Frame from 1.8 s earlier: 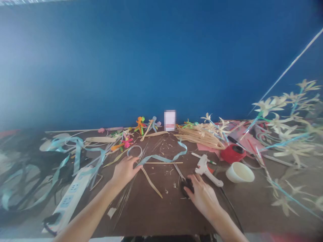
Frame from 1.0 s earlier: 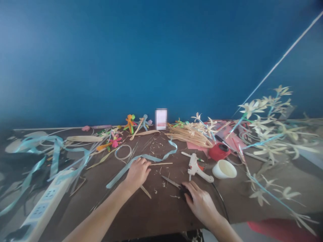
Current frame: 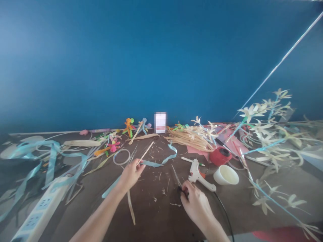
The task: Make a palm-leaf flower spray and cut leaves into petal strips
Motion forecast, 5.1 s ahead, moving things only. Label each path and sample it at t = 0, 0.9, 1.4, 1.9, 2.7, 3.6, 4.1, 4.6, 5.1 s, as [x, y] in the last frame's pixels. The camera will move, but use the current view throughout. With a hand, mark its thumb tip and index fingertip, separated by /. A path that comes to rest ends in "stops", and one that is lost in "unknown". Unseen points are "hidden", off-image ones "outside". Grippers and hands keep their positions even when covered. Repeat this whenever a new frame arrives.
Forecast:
short light-blue ribbon: [146, 163] [121, 150] [118, 158] stops
thin wooden stick: [145, 153] [126, 129] [144, 144] [141, 153] stops
wide dried palm leaf: hidden hidden [192, 143] [177, 137] [161, 159] [157, 163] [158, 163] [156, 166] [158, 170]
left hand: [144, 165]/[143, 163] [127, 138]/[124, 134] [138, 154]/[139, 147] [155, 156]/[155, 149] [158, 163]/[159, 166] [153, 164]/[154, 170] [156, 167]/[157, 171] unknown
right hand: [187, 194]/[185, 192] [181, 179]/[181, 182] [187, 146]/[186, 146] [179, 137]/[177, 137] [163, 161]/[162, 165] [163, 170]/[160, 173] [162, 169]/[160, 174] [160, 174]/[159, 179] [168, 166]/[166, 174]

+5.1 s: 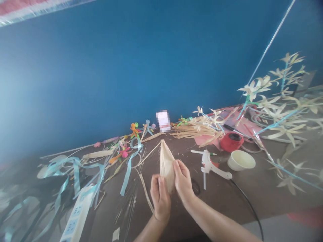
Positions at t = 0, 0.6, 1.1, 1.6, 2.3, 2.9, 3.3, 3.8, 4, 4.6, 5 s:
wide dried palm leaf: [167, 167] [168, 175] [171, 184] [168, 196] [164, 169] [164, 162] [158, 159] [158, 156] [161, 156] [173, 150] [173, 150]
narrow palm-leaf strip: [145, 191] [145, 191] [145, 191] [145, 191] [145, 191] [145, 191] [145, 191] [145, 191] [145, 191] [148, 184] [163, 186]
left hand: [163, 179]/[165, 182] [162, 166]/[163, 167] [166, 170]/[166, 171] [171, 176]/[170, 182] [168, 181]/[170, 183] [173, 183]/[172, 180] [171, 180]/[173, 178] [171, 177]/[173, 177] [161, 175]/[163, 174] [146, 192]/[145, 195] [163, 183]/[164, 186]
right hand: [176, 161]/[176, 169] [174, 168]/[174, 172] [173, 161]/[173, 164] [173, 163]/[174, 164] [172, 156]/[172, 156] [172, 174]/[173, 175] [173, 180]/[175, 183] [174, 178]/[176, 182] [176, 174]/[179, 178] [176, 170]/[180, 174] [168, 175]/[168, 175]

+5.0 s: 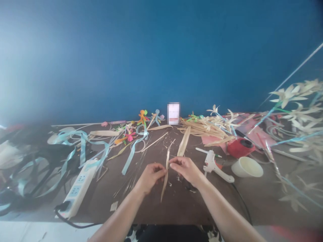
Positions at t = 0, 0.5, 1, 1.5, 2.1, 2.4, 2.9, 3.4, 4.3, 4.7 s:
thin wooden stick: [155, 142] [155, 142] [155, 142] [154, 143] [159, 137] [157, 155] [154, 163] [158, 158] [176, 132] [171, 151]
narrow palm-leaf strip: [167, 173] [179, 160] [177, 162] [150, 156] [156, 153] [169, 152] [169, 163] [167, 172] [164, 166] [156, 160]
left hand: [166, 170]/[166, 173] [173, 165]/[174, 168] [175, 173]/[175, 175] [152, 164]/[153, 167] [158, 159]/[159, 163] [166, 162]/[166, 166] [164, 174]/[164, 178] [159, 179]/[158, 184] [153, 178]/[151, 183] [159, 165]/[159, 163]
right hand: [173, 164]/[171, 165] [176, 164]/[176, 165] [179, 154]/[180, 164] [160, 140]/[158, 140] [166, 144]/[165, 146] [168, 160]/[170, 164] [167, 168]/[173, 174] [172, 166]/[176, 172] [188, 143]/[189, 149] [172, 165]/[173, 167]

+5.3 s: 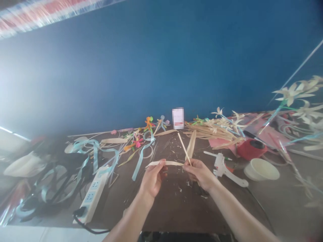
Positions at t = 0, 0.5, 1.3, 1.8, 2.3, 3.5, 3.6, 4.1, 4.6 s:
thin wooden stick: [185, 149] [169, 151] [174, 145] [175, 146] [205, 135] [183, 141] [180, 145] [186, 140] [186, 140]
narrow palm-leaf strip: [167, 163] [168, 161] [167, 163] [164, 166] [155, 162] [156, 156] [156, 157] [157, 158] [164, 158]
left hand: [162, 162]/[163, 160] [166, 162]/[168, 164] [166, 164]/[165, 163] [163, 166]/[161, 165] [152, 162]/[151, 164] [157, 155]/[158, 154] [157, 156]/[158, 155] [162, 158]/[161, 156] [164, 157]/[164, 156]
right hand: [184, 167]/[187, 168] [175, 164]/[172, 169] [179, 158]/[178, 169] [182, 160]/[181, 170] [208, 147]/[202, 153] [190, 152]/[188, 146] [191, 151]/[190, 144] [209, 190]/[209, 190] [203, 195]/[198, 195]

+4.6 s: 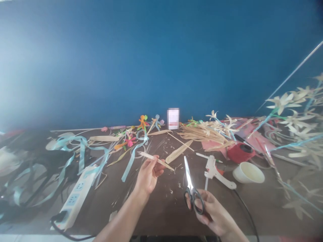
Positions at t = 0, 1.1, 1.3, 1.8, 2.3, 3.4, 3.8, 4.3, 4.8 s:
black-handled scissors: [190, 186] [182, 190] [182, 191] [185, 194] [186, 196] [184, 181] [186, 176] stops
narrow palm-leaf strip: [157, 160] [160, 157] [160, 158] [167, 168] [167, 172] [161, 153] [164, 149] stops
left hand: [156, 159]/[157, 158] [160, 156]/[162, 160] [161, 155]/[162, 163] [170, 165]/[168, 173] [172, 171]/[169, 178] [165, 156]/[165, 156] [167, 152]/[168, 153] [169, 151]/[170, 152] [170, 152]/[171, 152]
right hand: [194, 200]/[189, 199] [188, 207]/[188, 206] [190, 209]/[191, 208] [193, 208]/[194, 205] [196, 209]/[196, 208] [192, 195]/[189, 195] [194, 188]/[190, 188] [192, 187]/[191, 187] [192, 184]/[192, 186]

